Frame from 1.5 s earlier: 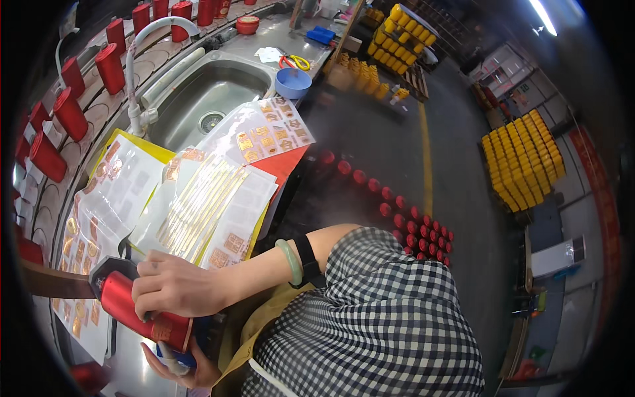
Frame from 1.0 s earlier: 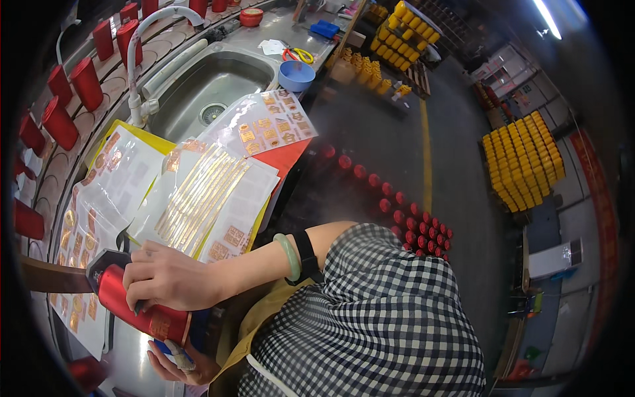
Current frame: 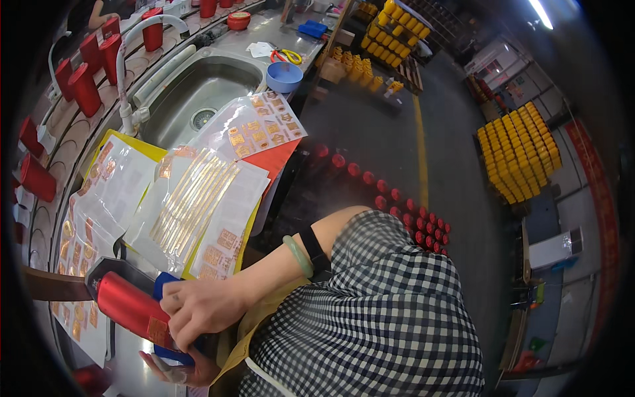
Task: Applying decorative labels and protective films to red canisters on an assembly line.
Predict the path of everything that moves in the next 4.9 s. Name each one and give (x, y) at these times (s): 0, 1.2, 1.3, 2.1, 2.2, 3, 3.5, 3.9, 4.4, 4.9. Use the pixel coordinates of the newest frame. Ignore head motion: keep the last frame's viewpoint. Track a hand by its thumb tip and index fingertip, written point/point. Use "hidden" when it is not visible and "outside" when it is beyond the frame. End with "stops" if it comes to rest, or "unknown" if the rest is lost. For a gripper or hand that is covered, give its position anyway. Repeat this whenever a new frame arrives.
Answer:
red bottle with gold lettering: (139, 310) (149, 299) (149, 305) (148, 303) (148, 304) (150, 302) (145, 307) (144, 307) (148, 307) (151, 304)
black plastic scraper: hidden (169, 313) (165, 312) (177, 332) (203, 357) (151, 315) (160, 322) (141, 308) (118, 288) (94, 274)
left hand: (176, 338)/(147, 353) (196, 316)/(142, 317) (195, 317)/(142, 319) (191, 321)/(145, 325) (191, 322)/(147, 325) (195, 317)/(147, 325) (193, 323)/(137, 329) (190, 323)/(139, 329) (191, 332)/(155, 334) (194, 333)/(158, 332)
right hand: (196, 341)/(194, 346) (195, 319)/(180, 324) (190, 310)/(173, 315) (203, 327)/(184, 331) (217, 338)/(199, 344) (163, 308)/(145, 310) (181, 320)/(168, 326) (189, 337)/(173, 344) (126, 286)/(115, 292) (101, 271)/(92, 276)

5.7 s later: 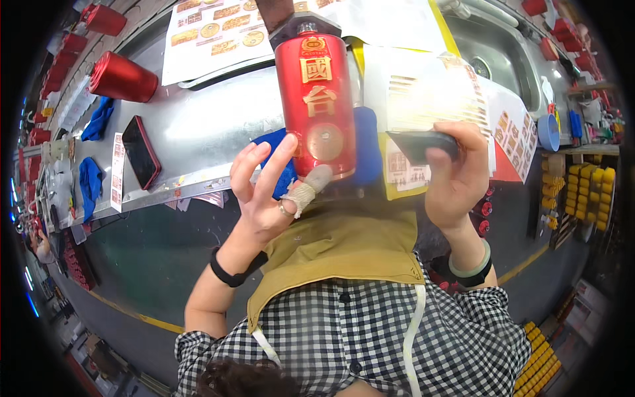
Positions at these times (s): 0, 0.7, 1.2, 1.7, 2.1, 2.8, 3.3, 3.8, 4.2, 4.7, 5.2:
black plastic scraper: (424, 145) (398, 130) (383, 154) (383, 153) (378, 155) (379, 154) (382, 170) (383, 164) (378, 165) (377, 159) (377, 159)
left hand: (307, 177)/(318, 172) (317, 167)/(286, 114) (320, 169)/(285, 115) (321, 170)/(282, 117) (319, 171)/(289, 123) (327, 177)/(285, 119) (311, 172)/(273, 103) (320, 163)/(278, 95) (311, 169)/(276, 98) (302, 176)/(274, 98) (299, 179)/(273, 98)
right hand: (424, 146)/(439, 124) (401, 127)/(400, 102) (348, 169)/(360, 142) (351, 170)/(360, 143) (348, 173)/(356, 146) (354, 170)/(362, 140) (373, 176)/(379, 150) (373, 167)/(380, 143) (367, 168)/(375, 146) (365, 166)/(369, 145) (363, 166)/(367, 145)

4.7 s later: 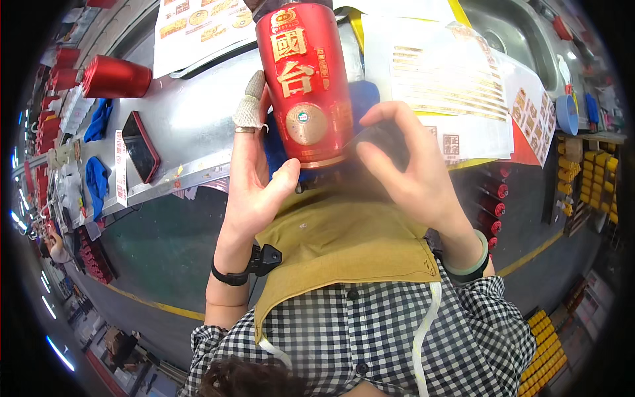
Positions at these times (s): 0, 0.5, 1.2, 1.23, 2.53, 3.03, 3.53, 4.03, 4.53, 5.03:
black plastic scraper: (379, 140) (379, 140) (383, 131) (383, 131) (376, 138) (376, 137) (377, 131) (371, 136) (368, 133) (380, 140)
left hand: (295, 162)/(260, 79) (292, 165)/(260, 80) (313, 151)/(263, 79) (313, 151)/(263, 79) (317, 152)/(259, 82) (318, 153)/(259, 81) (328, 146)/(259, 75) (326, 146)/(256, 75) (326, 155)/(253, 80) (327, 157)/(257, 80)
right hand: (365, 148)/(370, 124) (364, 148)/(368, 124) (345, 145)/(376, 109) (344, 145)/(375, 110) (343, 151)/(357, 121) (346, 148)/(357, 120) (373, 128)/(372, 104) (365, 136)/(363, 117) (363, 135)/(356, 118) (373, 150)/(362, 136)

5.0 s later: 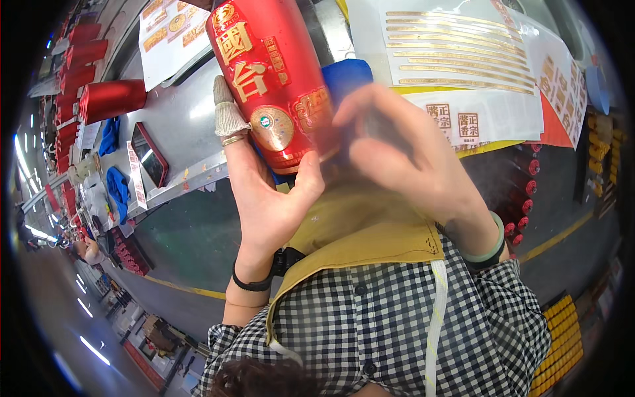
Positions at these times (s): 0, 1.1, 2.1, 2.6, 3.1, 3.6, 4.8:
red bottle with gold lettering: (271, 81) hidden (275, 82) (273, 80) (273, 79) (278, 77) (284, 74)
black plastic scraper: (365, 133) (377, 155) (391, 131) (370, 127) (372, 124) (379, 83) (393, 79)
right hand: (353, 148)/(346, 128) (368, 167)/(332, 160) (350, 142)/(356, 127) (318, 139)/(344, 117) (329, 123)/(345, 115) (386, 84)/(376, 55) (400, 83)/(395, 58)

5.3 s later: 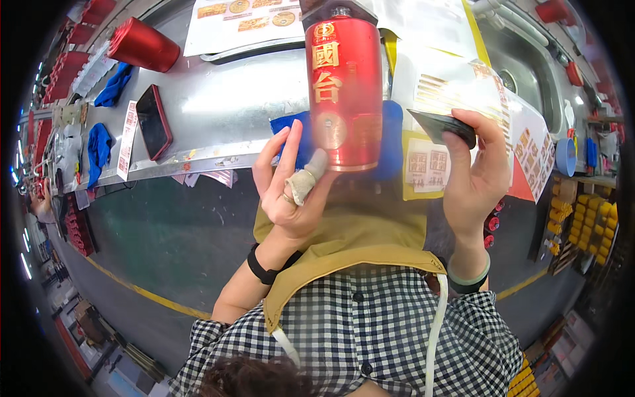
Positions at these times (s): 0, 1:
red bottle with gold lettering: (344, 93) (367, 89)
black plastic scraper: (444, 128) (425, 150)
left hand: (330, 164)/(324, 147) (365, 150)/(331, 98)
right hand: (446, 130)/(456, 115) (434, 131)/(426, 111)

